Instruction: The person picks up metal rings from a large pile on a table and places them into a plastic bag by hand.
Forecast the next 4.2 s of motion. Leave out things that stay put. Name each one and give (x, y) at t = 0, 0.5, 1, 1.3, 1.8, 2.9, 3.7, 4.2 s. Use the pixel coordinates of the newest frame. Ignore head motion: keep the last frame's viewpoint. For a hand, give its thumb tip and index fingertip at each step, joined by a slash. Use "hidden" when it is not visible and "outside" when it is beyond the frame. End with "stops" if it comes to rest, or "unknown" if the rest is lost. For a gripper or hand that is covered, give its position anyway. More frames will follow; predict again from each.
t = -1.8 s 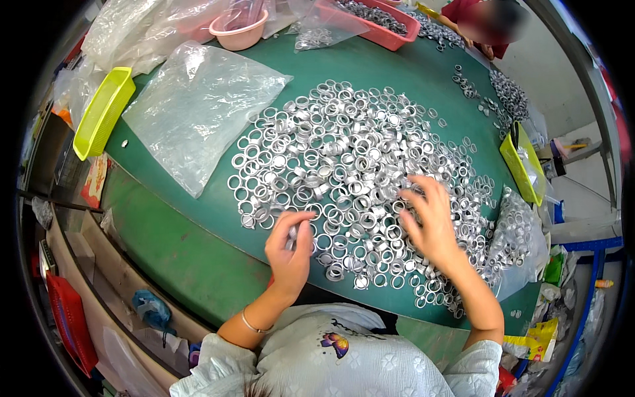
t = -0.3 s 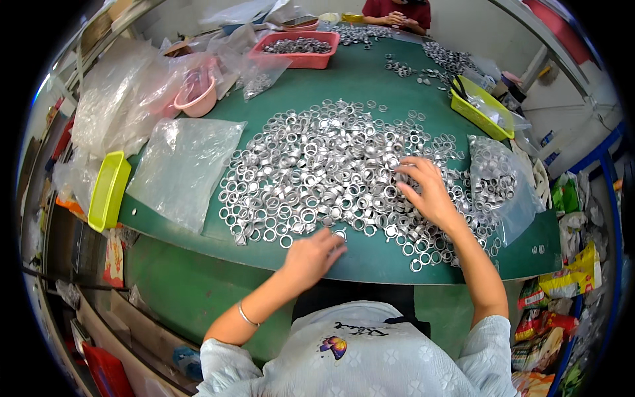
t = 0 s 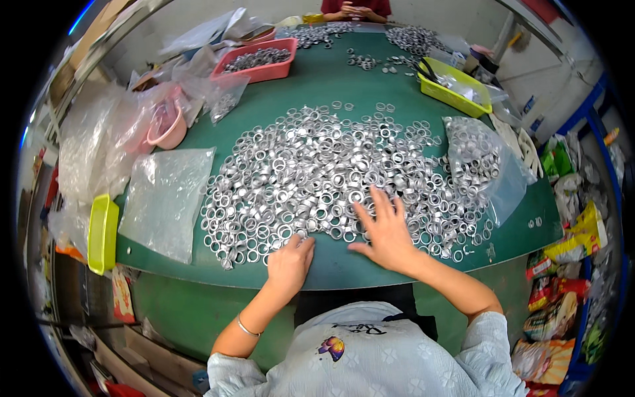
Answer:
handful of silver metal rings: hidden (319, 245) (354, 254) (374, 260) (379, 253) (346, 230) (367, 272) (384, 274)
silver metal ring: hidden hidden hidden (429, 205) (396, 241) hidden hidden hidden
left hand: (312, 248)/(312, 242) (329, 236)/(330, 228) (378, 257)/(385, 243) (386, 264)/(393, 242) (390, 250)/(391, 230) (360, 226)/(358, 219) (373, 246)/(371, 271) (391, 261)/(404, 259)
right hand: (352, 246)/(359, 203) (337, 253)/(338, 229) (411, 207)/(415, 199) (431, 213)/(429, 209) (407, 249)/(408, 242) (404, 222)/(410, 218) (452, 226)/(459, 218) (434, 241)/(441, 236)

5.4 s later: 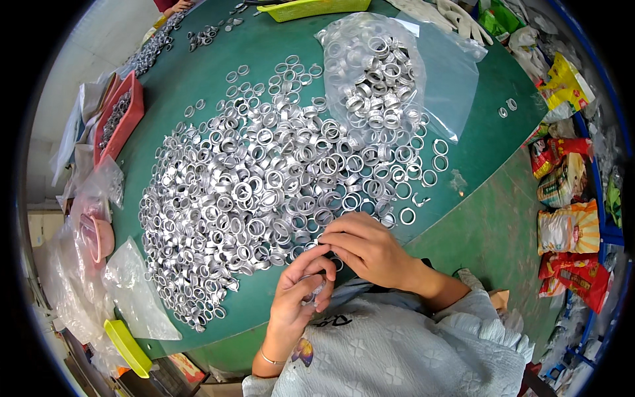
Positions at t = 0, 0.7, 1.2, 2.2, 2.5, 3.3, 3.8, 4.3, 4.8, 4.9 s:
clear plastic bag of metal rings: (374, 75) (374, 75) (374, 75) (374, 75) (374, 75) (378, 60) (364, 9) (335, 26) (319, 42) (320, 43)
handful of silver metal rings: (314, 292) (314, 292) (313, 292) (348, 272) (341, 245) hidden hidden hidden hidden hidden
left hand: (317, 280)/(325, 246) (317, 280)/(326, 250) (318, 279)/(326, 249) (334, 243)/(357, 249) (345, 216)/(361, 203) (330, 64)/(323, 88) outside outside/(272, 1) (241, 25)/(251, 40) (244, 30)/(253, 46)
right hand: (334, 250)/(327, 239) (334, 254)/(325, 243) (425, 162)/(422, 152) (448, 150)/(450, 136) (415, 137)/(413, 112) (403, 93)/(417, 98) (428, 72)/(426, 73) (373, 172)/(363, 132) (325, 122)/(311, 105) (331, 129)/(320, 109)

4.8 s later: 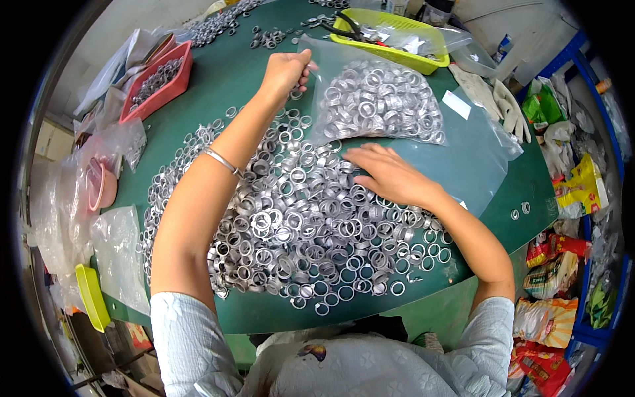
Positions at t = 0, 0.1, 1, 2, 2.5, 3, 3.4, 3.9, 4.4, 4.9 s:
handful of silver metal rings: hidden hidden hidden (263, 282) (259, 288) (254, 292) (253, 293) (254, 299) (260, 303) (286, 301)
silver metal ring: hidden hidden hidden (296, 184) (262, 271) hidden hidden hidden hidden hidden
left hand: (312, 51)/(316, 69) (313, 58)/(315, 76) (248, 215)/(259, 205) (281, 281)/(288, 260) (259, 268)/(278, 265) (258, 273)/(275, 279) (259, 275)/(276, 284) (261, 281)/(286, 280) (268, 293)/(294, 289) (298, 311)/(314, 313)
right hand: (356, 179)/(349, 157) (360, 188)/(356, 164) (314, 187)/(304, 170) (300, 193)/(307, 186) (295, 169)/(297, 148) (274, 161)/(266, 139) (270, 168)/(265, 150) (265, 191)/(274, 186) (294, 234)/(281, 225) (333, 210)/(328, 198)

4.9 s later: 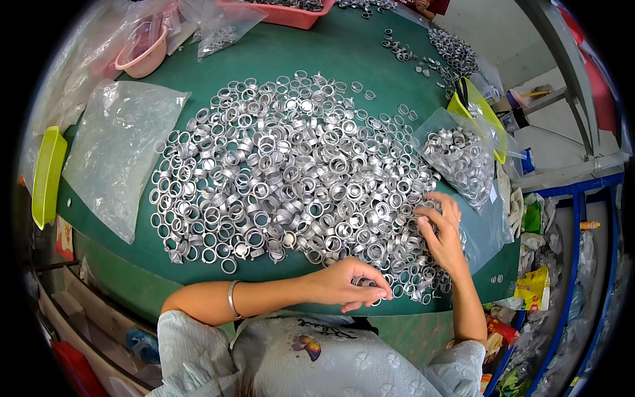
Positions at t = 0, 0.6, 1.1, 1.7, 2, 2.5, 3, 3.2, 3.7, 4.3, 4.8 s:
handful of silver metal rings: (363, 284) (364, 285) (366, 289) (368, 291) (365, 293) (360, 292) (357, 292) (357, 293) (358, 291) (351, 293) (353, 295)
silver metal ring: hidden hidden hidden hidden hidden hidden hidden hidden hidden (409, 225) (421, 238)
left hand: (381, 295)/(387, 300) (381, 298)/(384, 303) (381, 303)/(384, 306) (381, 306)/(386, 307) (380, 306)/(384, 306) (375, 306)/(380, 307) (374, 305)/(379, 306) (373, 307)/(378, 307) (374, 303)/(378, 305) (372, 279)/(377, 286) (376, 283)/(382, 288)
right hand: (420, 223)/(421, 211) (376, 226)/(380, 214) (357, 242)/(353, 215) (401, 221)/(400, 208) (418, 198)/(420, 181) (363, 245)/(376, 210) (386, 264)/(389, 248) (410, 204)/(411, 190) (416, 187)/(417, 181) (410, 234)/(414, 221) (422, 240)/(424, 237)

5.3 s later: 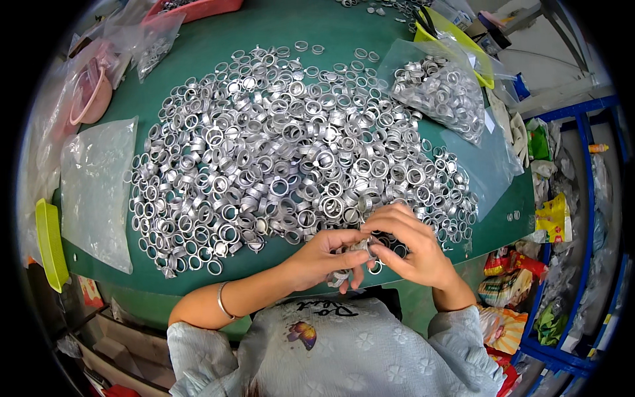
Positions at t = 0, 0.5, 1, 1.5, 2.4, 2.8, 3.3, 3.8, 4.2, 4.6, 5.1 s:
handful of silver metal rings: (342, 273) (343, 276) (336, 277) (337, 256) (340, 263) stops
silver metal ring: (369, 244) (375, 252) (402, 238) (416, 228) (410, 177) hidden hidden hidden hidden hidden hidden
thin silver metal ring: hidden hidden (372, 258) (373, 210) hidden hidden hidden hidden hidden hidden hidden
silver metal ring: hidden hidden hidden hidden hidden (404, 184) (417, 205) (442, 182) hidden hidden hidden
left hand: (366, 254)/(378, 251) (365, 247)/(379, 257) (364, 256)/(388, 253) (346, 228)/(370, 209) (355, 239)/(362, 253) (353, 241)/(362, 253) (353, 241)/(365, 251) (354, 242)/(366, 250) (351, 240)/(364, 250) (350, 248)/(363, 251) (351, 261)/(357, 258)
right hand: (372, 254)/(368, 234) (371, 268)/(369, 237) (390, 254)/(395, 227) (401, 248)/(416, 208) (410, 188)/(415, 170) (415, 192)/(417, 182) (423, 203)/(422, 191) (442, 188)/(438, 173) (406, 199)/(405, 195) (395, 193)/(407, 170) (389, 231)/(387, 213)

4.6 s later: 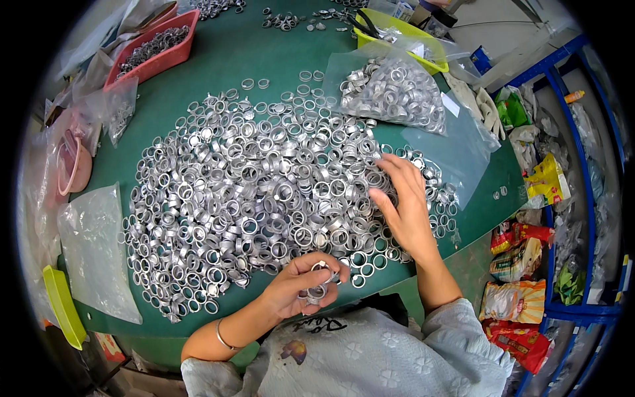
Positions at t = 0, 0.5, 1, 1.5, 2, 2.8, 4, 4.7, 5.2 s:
handful of silver metal rings: (317, 284) (318, 287) (318, 284) (320, 283) (321, 281) (294, 269) (286, 253) (284, 257) (290, 254)
wide silver metal ring: hidden hidden hidden hidden (326, 177) (333, 245) (311, 242) (313, 250) (318, 192)
left hand: (322, 270)/(337, 271) (326, 283)/(332, 278) (326, 283)/(331, 278) (327, 281)/(335, 275) (328, 276)/(338, 274) (317, 273)/(315, 257) (304, 256)/(302, 231) (305, 256)/(299, 242) (303, 256)/(303, 237)
right hand: (360, 207)/(367, 182) (360, 246)/(353, 229) (391, 189)/(396, 181) (372, 231)/(371, 212) (329, 188)/(328, 169) (336, 243)/(327, 242) (318, 255)/(309, 229) (320, 257)/(307, 244) (340, 204)/(334, 180)

